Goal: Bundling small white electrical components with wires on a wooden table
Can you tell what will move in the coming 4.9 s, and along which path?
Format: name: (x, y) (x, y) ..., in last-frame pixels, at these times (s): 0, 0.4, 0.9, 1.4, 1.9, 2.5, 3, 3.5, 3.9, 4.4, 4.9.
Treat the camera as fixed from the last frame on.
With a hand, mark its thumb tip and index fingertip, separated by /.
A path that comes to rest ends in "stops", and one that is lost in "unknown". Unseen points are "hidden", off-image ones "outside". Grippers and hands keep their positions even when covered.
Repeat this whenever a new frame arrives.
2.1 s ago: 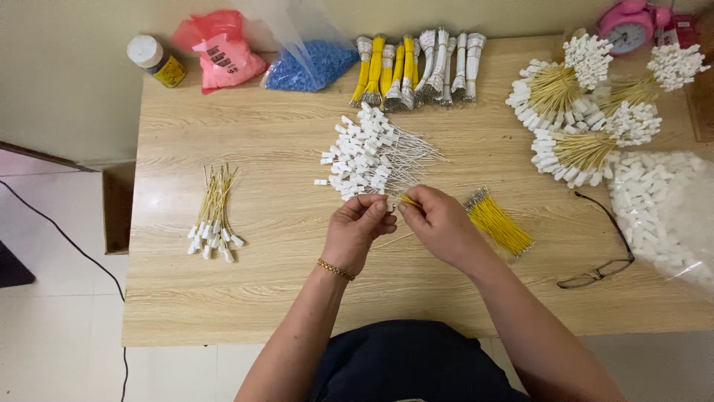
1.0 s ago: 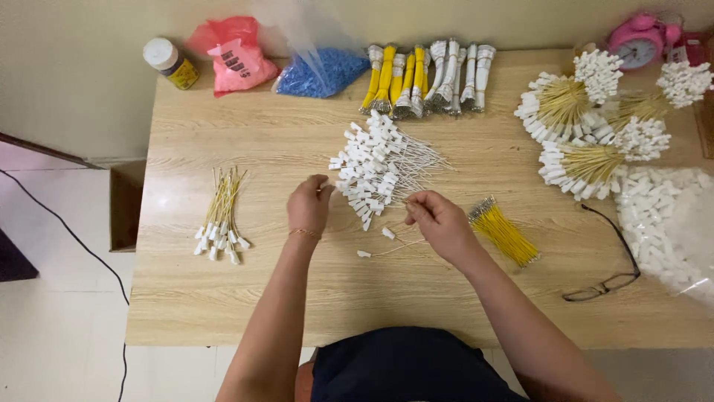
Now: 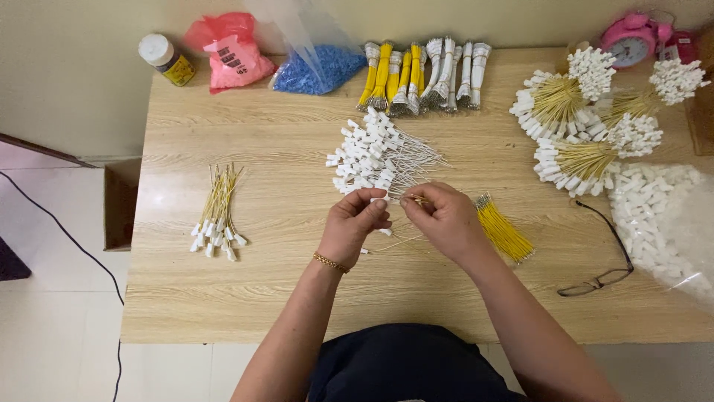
white connector with wire: (385, 200) (393, 200) (397, 201) (400, 205) (399, 210) (375, 236) (379, 241) (379, 241) hidden hidden hidden
white connector with wire: hidden hidden hidden hidden hidden hidden (344, 183) (385, 194) (402, 201) stops
left hand: (383, 203)/(384, 194) (377, 197)/(384, 190) (384, 198)/(389, 190) (389, 201)/(392, 195) (388, 211)/(390, 204) (370, 233)/(360, 222) (344, 191)/(341, 181) (389, 202)/(384, 187) (398, 202)/(399, 197) (399, 203)/(399, 196) (392, 204)/(391, 193)
right hand: (405, 205)/(403, 198) (406, 204)/(407, 199) (408, 202)/(408, 200) (404, 212)/(406, 209) (403, 212)/(405, 214) (422, 211)/(417, 210) (425, 204)/(425, 202) (409, 202)/(408, 197) (413, 204)/(410, 205) (414, 209)/(413, 200) (417, 206)/(419, 202)

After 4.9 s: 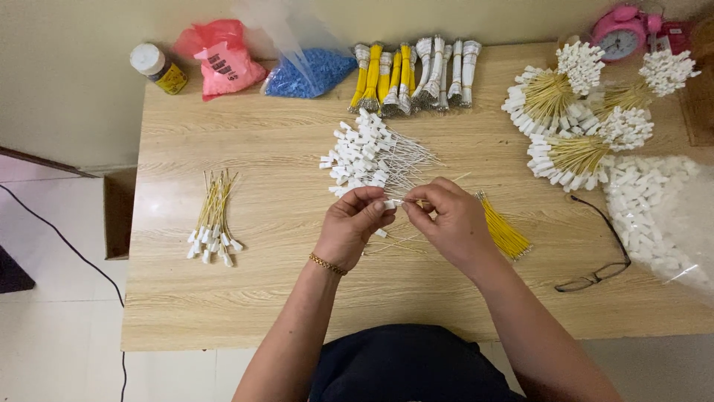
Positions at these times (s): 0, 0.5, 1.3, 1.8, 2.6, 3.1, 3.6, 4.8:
white connector with wire: (396, 204) (393, 209) (393, 212) (382, 240) hidden hidden hidden hidden
white connector with wire: hidden hidden hidden hidden (378, 200) (387, 205) (391, 213) (391, 237)
few yellow wires: (419, 203) (416, 208) (407, 209) (395, 233) (414, 201) (410, 206) (408, 214) hidden
left hand: (383, 204)/(382, 193) (379, 206)/(380, 201) (380, 206)/(381, 205) (356, 206)/(355, 197) (371, 191)/(373, 182) (375, 209)/(376, 198) (377, 215)/(381, 206) (380, 240)/(381, 234)
right hand: (406, 206)/(408, 202) (407, 212)/(403, 205) (399, 215)/(400, 212) (388, 238)/(389, 240) (412, 208)/(406, 200) (404, 208)/(401, 204) (400, 213)/(403, 213) (461, 212)/(469, 205)

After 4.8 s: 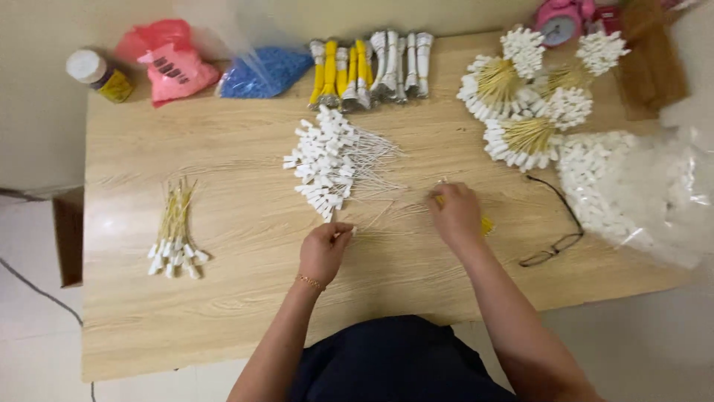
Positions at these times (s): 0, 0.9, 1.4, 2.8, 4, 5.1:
white connector with wire: hidden hidden hidden (343, 197) (378, 205) (367, 213)
small bunch of yellow wires: hidden (448, 197) (468, 186) (433, 169) (404, 200) (405, 212)
left hand: (352, 234)/(352, 229) (352, 252)/(358, 252) (340, 233)/(340, 230) (337, 194)/(338, 185) (373, 210)/(376, 207) (350, 198)/(363, 203)
right hand: (428, 199)/(435, 192) (447, 203)/(452, 200) (470, 189)/(472, 188) (418, 173)/(418, 177) (388, 211)/(394, 211) (383, 223)/(393, 221)

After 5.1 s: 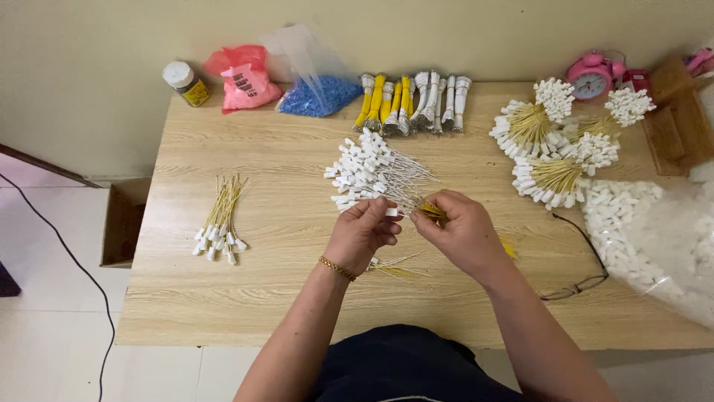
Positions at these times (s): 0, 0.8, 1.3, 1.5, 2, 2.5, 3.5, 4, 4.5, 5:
white connector with wire: (397, 212) (396, 230) (372, 258) (380, 260) hidden hidden hidden hidden hidden hidden
white connector with wire: hidden hidden hidden hidden (370, 211) (392, 205) (396, 216) (394, 227) (387, 246) (380, 242)
small bunch of yellow wires: (433, 211) (414, 218) (445, 202) (448, 200) (429, 205) (425, 207) (420, 213) (412, 219) (399, 235) (427, 204)
left hand: (384, 197)/(394, 205) (386, 213)/(384, 222) (367, 242)/(359, 239) (362, 223)/(362, 213) (369, 208)/(371, 201) (385, 210)/(388, 202) (387, 215)/(391, 208) (382, 227)/(388, 220) (383, 246)/(383, 242) (363, 214)/(367, 206)
right hand: (412, 219)/(421, 218) (403, 224)/(412, 229) (435, 200)/(430, 205) (435, 199)/(435, 193) (410, 212)/(413, 206) (402, 208)/(405, 204) (406, 218)/(413, 217) (404, 229)/(406, 231) (394, 244)/(403, 247) (420, 203)/(418, 210)

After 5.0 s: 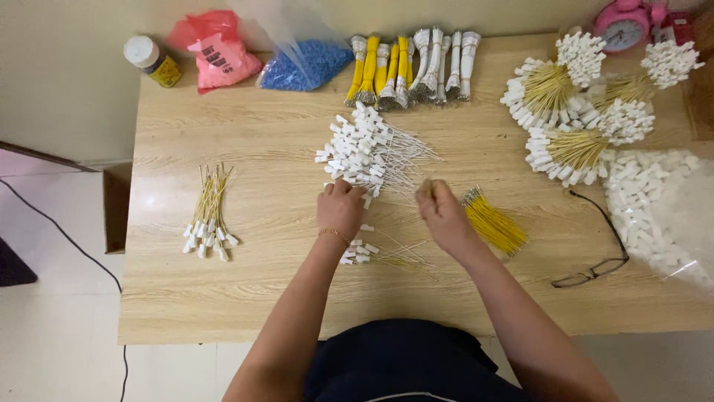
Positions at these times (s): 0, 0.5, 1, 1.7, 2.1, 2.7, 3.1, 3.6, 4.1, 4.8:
white connector with wire: hidden (363, 193) (394, 200) (388, 214) (387, 215) (393, 218) (390, 221) (389, 229) (377, 231) (377, 231)
small bunch of yellow wires: (427, 193) (424, 196) (419, 202) (414, 216) (414, 214) (414, 208) (407, 214) (397, 223) (436, 184) (410, 198)
left hand: (360, 199)/(364, 191) (364, 204)/(363, 201) (388, 203)/(390, 194) (375, 192)/(386, 206) (375, 192)/(384, 207) (384, 198)/(391, 216) (379, 203)/(387, 219) (378, 213)/(385, 232) (358, 207)/(353, 201) (351, 190)/(351, 183)
right hand: (419, 193)/(418, 200) (409, 200)/(409, 200) (406, 208)/(404, 210) (401, 223)/(403, 223) (400, 222)/(406, 222) (407, 220)/(408, 217) (401, 223)/(403, 216) (393, 233)/(396, 222) (425, 187)/(427, 187) (404, 206)/(404, 204)

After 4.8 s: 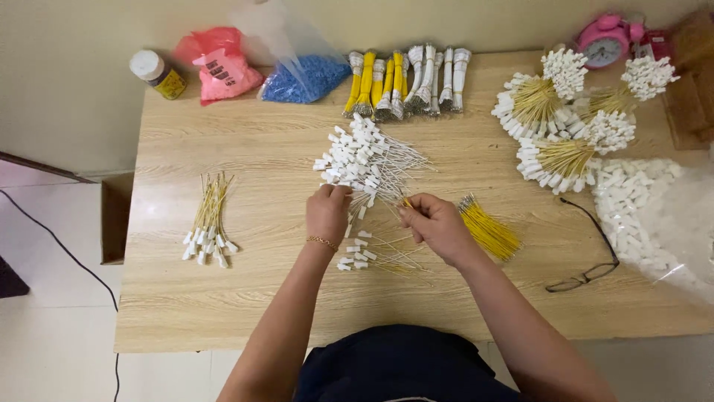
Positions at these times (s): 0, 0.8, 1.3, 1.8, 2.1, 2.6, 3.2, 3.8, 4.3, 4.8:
white connector with wire: (351, 195) (383, 216) (386, 217) (391, 220) (389, 219) (389, 231) (391, 237) (394, 246) stops
white connector with wire: hidden hidden hidden hidden hidden hidden hidden hidden (347, 181) (382, 206)
small bunch of yellow wires: (408, 203) (409, 214) (412, 215) (410, 217) (410, 212) (398, 225) (400, 224) (426, 198) (418, 200) (403, 210)
left hand: (351, 198)/(351, 191) (374, 215)/(375, 200) (374, 217)/(377, 205) (379, 216)/(382, 207) (375, 218)/(377, 210) (377, 230)/(378, 225) (341, 194)/(339, 186) (349, 190)/(347, 185) (347, 183)/(347, 174) (380, 207)/(380, 206)
right hand: (402, 211)/(402, 209) (397, 217)/(400, 214) (401, 221)/(402, 217) (398, 223)/(400, 218) (403, 223)/(402, 218) (392, 231)/(396, 229) (392, 235)/(385, 232) (417, 202)/(413, 201) (403, 207)/(402, 204) (394, 217)/(394, 212)

